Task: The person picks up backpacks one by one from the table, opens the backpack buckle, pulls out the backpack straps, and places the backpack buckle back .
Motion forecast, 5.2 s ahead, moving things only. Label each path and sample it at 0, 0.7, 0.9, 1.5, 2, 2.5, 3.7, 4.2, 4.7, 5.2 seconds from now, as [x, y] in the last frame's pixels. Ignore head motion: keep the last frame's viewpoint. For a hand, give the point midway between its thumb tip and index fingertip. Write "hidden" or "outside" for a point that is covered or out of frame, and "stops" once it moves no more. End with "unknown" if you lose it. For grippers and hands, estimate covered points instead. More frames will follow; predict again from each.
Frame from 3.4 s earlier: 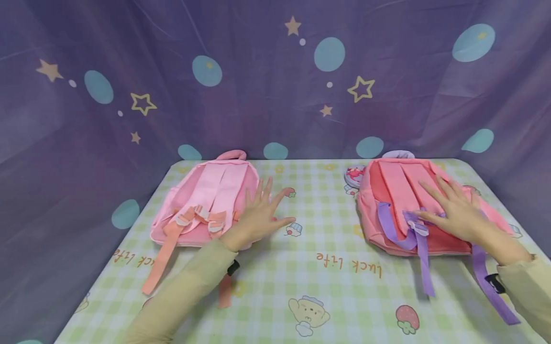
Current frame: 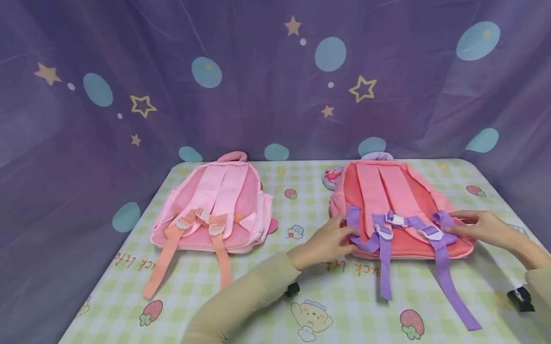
coral backpack with purple straps: [393, 210] [368, 210] [361, 210] [343, 211] [333, 211] stops
white pronged buckle clip: [393, 218] [367, 219] [359, 219] [340, 220] [330, 220] stops
left hand: [353, 242] [325, 245] [316, 246] [295, 247] [285, 248] [283, 245] [318, 220] [323, 219] stops
right hand: [441, 222] [413, 222] [405, 223] [385, 222] [375, 222] [380, 220] [343, 220] [335, 222] [331, 222] [329, 223]

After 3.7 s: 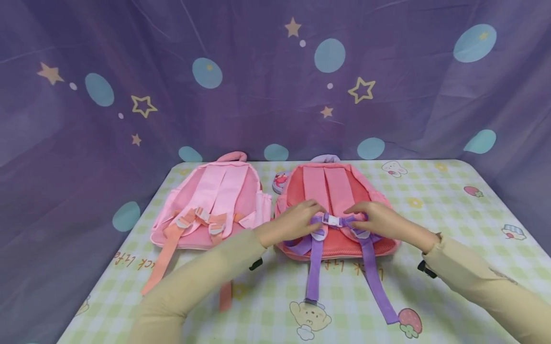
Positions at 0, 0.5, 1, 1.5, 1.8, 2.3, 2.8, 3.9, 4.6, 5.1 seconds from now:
white pronged buckle clip: [330, 220] [329, 220] [330, 220] [329, 219] [329, 216] [330, 210] [331, 205] [325, 201] [316, 198] [311, 198]
left hand: [317, 219] [322, 218] [322, 220] [323, 220] [322, 217] [323, 211] [324, 206] [317, 202] [307, 200] [303, 199]
right hand: [342, 220] [334, 222] [330, 221] [328, 222] [328, 219] [328, 213] [328, 207] [337, 207] [342, 212] [339, 222]

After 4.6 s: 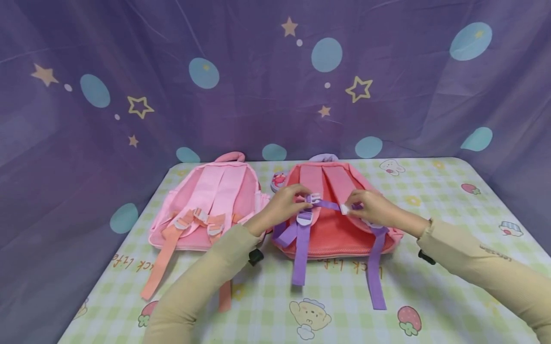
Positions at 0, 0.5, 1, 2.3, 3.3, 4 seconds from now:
right hand: [341, 212] [338, 221] [339, 223] [329, 203] [317, 202] [317, 200]

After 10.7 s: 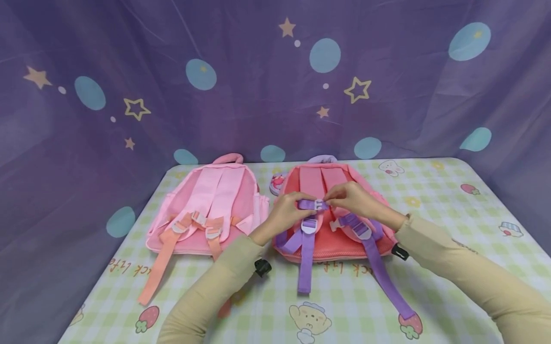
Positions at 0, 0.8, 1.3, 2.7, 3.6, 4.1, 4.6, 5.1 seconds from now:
white pronged buckle clip: [319, 204] [319, 205] [320, 206] [320, 209] [322, 210] [326, 209] stops
left hand: [310, 206] [311, 206] [310, 207] [308, 209] [310, 212] [311, 215] [313, 220] [313, 226]

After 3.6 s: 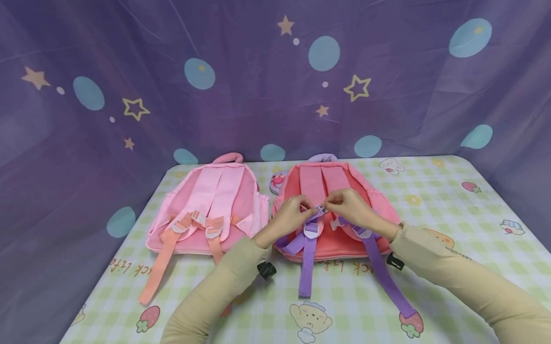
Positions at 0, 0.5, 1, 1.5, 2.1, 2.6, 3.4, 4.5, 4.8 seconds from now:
left hand: [310, 211] [311, 214] [313, 219] [313, 225] [316, 233] [316, 230] [310, 213] [317, 212] [316, 212]
right hand: [318, 205] [321, 204] [323, 205] [324, 207] [325, 209] [327, 209] stops

